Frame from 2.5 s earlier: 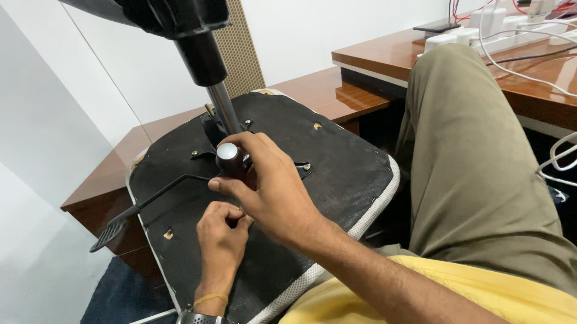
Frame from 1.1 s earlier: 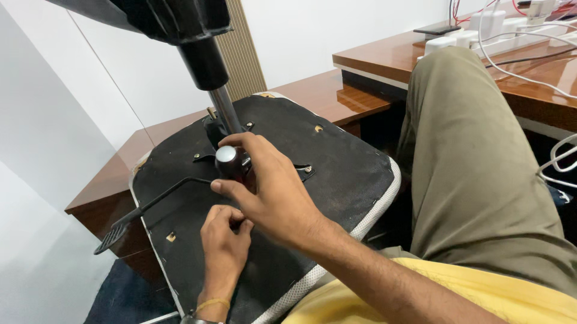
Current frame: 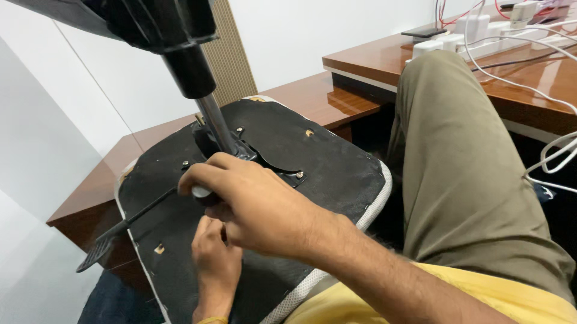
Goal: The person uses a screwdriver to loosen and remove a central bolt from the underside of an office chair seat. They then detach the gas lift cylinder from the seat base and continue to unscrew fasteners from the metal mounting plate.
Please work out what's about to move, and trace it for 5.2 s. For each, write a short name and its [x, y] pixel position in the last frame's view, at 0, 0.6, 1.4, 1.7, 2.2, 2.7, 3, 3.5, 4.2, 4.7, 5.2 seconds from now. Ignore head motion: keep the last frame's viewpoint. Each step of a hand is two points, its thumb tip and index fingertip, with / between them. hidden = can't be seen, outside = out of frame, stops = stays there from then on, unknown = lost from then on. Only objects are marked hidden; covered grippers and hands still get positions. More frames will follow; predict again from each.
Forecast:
red-handled screwdriver: [207, 198] [214, 204] [217, 210] [211, 205] [223, 191] [243, 174] [236, 176] [223, 195] [225, 188] [215, 182] [226, 183]
left hand: [235, 228]/[230, 228] [238, 227]/[233, 230] [245, 222]/[238, 219] [250, 221]/[241, 216] [243, 224]/[239, 223] [240, 226]/[238, 227] [236, 228]/[234, 225] [241, 228]/[236, 222] [243, 229]/[239, 224] [243, 227]/[236, 231] [238, 231]/[235, 226]
right hand: [220, 221]/[183, 192] [222, 223]/[192, 194] [224, 233]/[207, 201] [206, 226]/[211, 190] [237, 228]/[206, 203] [221, 203]/[231, 174] [217, 213]/[217, 174] [211, 207]/[222, 180] [208, 202]/[222, 168] [215, 193]/[212, 166] [205, 201]/[212, 163]

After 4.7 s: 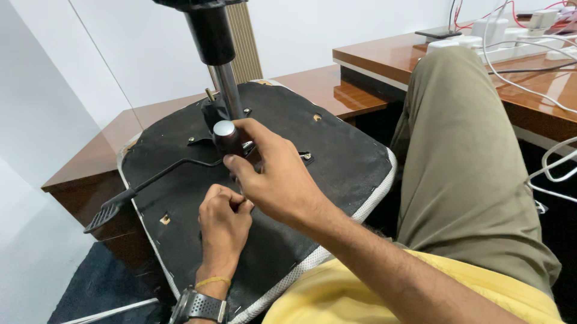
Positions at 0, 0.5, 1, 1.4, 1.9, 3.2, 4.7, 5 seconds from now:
red-handled screwdriver: [231, 149] [242, 151] [232, 154] [233, 155] [238, 159] [241, 148] [247, 153] [235, 157]
right hand: [230, 160]/[228, 133] [221, 165]/[229, 130] [232, 166]/[232, 141] [227, 163]/[230, 138] [216, 173]/[231, 149] [239, 153]/[237, 131] [239, 162]/[232, 127] [226, 167]/[236, 141]

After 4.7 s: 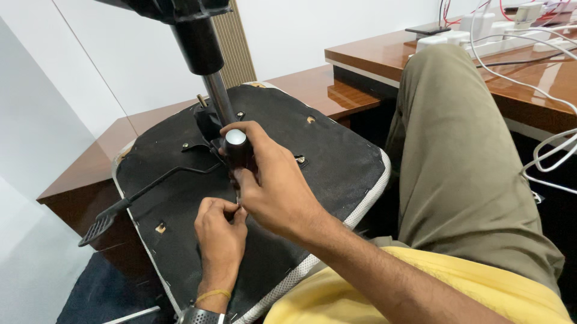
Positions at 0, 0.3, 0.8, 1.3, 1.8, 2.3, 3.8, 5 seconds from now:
red-handled screwdriver: [239, 160] [227, 164] [221, 171] [222, 164] [238, 173] [222, 171] [237, 165] [247, 159]
left hand: [244, 207]/[236, 210] [243, 207]/[236, 209] [244, 208]/[235, 207] [246, 209]/[237, 214] [248, 208]/[237, 210] [244, 208]/[236, 211] [242, 210]/[240, 205] [242, 205]/[239, 196]
right hand: [232, 169]/[223, 134] [218, 175]/[228, 148] [213, 186]/[228, 156] [224, 172]/[229, 149] [213, 191]/[242, 166] [220, 179]/[189, 152] [223, 181]/[218, 148] [221, 172]/[259, 160]

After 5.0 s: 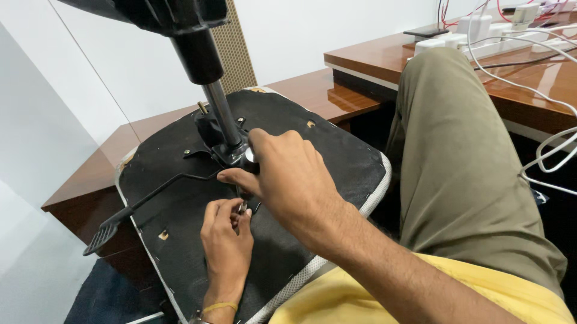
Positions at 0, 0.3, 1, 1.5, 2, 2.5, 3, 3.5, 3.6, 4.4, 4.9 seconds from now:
red-handled screwdriver: [251, 167] [230, 181] [219, 175] [227, 177] [219, 182] [213, 185] [228, 179] [231, 182] hidden hidden hidden
left hand: [246, 211]/[242, 202] [243, 213]/[238, 210] [248, 213]/[239, 217] [239, 226]/[233, 204] [242, 221]/[240, 209] [246, 217]/[242, 215] [245, 218]/[232, 196] [242, 198]/[233, 193] [251, 197]/[234, 185] [240, 212]/[246, 197] [244, 216]/[247, 198]
right hand: [225, 179]/[263, 167] [204, 200]/[229, 161] [203, 176]/[209, 149] [207, 176]/[207, 142] [217, 187]/[204, 156] [211, 195]/[198, 172] [222, 188]/[210, 167] [211, 193]/[207, 180] [205, 189]/[205, 180] [217, 173]/[220, 164] [218, 174]/[224, 166]

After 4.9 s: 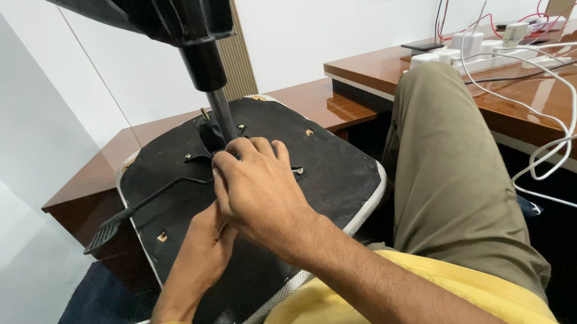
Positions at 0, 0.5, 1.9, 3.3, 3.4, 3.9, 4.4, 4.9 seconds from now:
red-handled screwdriver: hidden [234, 208] hidden [244, 201] [261, 210] [291, 204] [293, 201] [334, 173]
left hand: [240, 217]/[244, 199] [234, 232]/[221, 210] [277, 197]/[272, 166] [223, 203]/[239, 213] [236, 199]/[259, 196] [284, 189]/[296, 201] [285, 190]/[293, 197] [236, 172]/[216, 162]
right hand: [215, 175]/[221, 167] [228, 167]/[230, 164] [233, 162]/[233, 166] [248, 212]/[248, 193] [255, 219]/[265, 203] [297, 224]/[307, 217] [300, 230]/[300, 235] [335, 188]/[342, 200]

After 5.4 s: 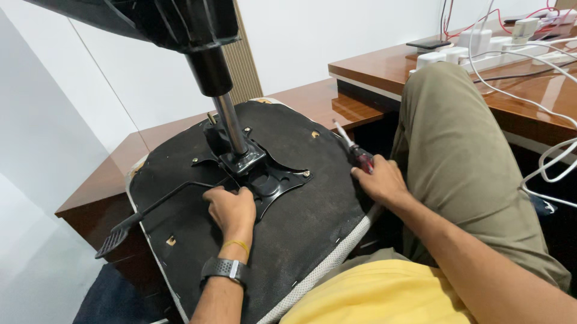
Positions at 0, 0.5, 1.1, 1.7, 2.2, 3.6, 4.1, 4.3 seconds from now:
red-handled screwdriver: [357, 152] [360, 162] [350, 203] [354, 213] [357, 214] [370, 184] [359, 193] [353, 210]
office chair with black base: [242, 157] [246, 154] [248, 149] [260, 148] [263, 157] [256, 144] [246, 140] [244, 144]
left hand: [243, 189]/[220, 191] [259, 172]/[229, 180] [227, 174]/[209, 170] [251, 132]/[188, 123] outside [244, 2]/outside outside outside
right hand: [355, 171]/[373, 172] [356, 186]/[370, 186] [353, 232]/[364, 232] [351, 240]/[365, 247] [356, 243]/[369, 249] [342, 187]/[345, 200] [333, 201]/[336, 213] [324, 213]/[329, 234]

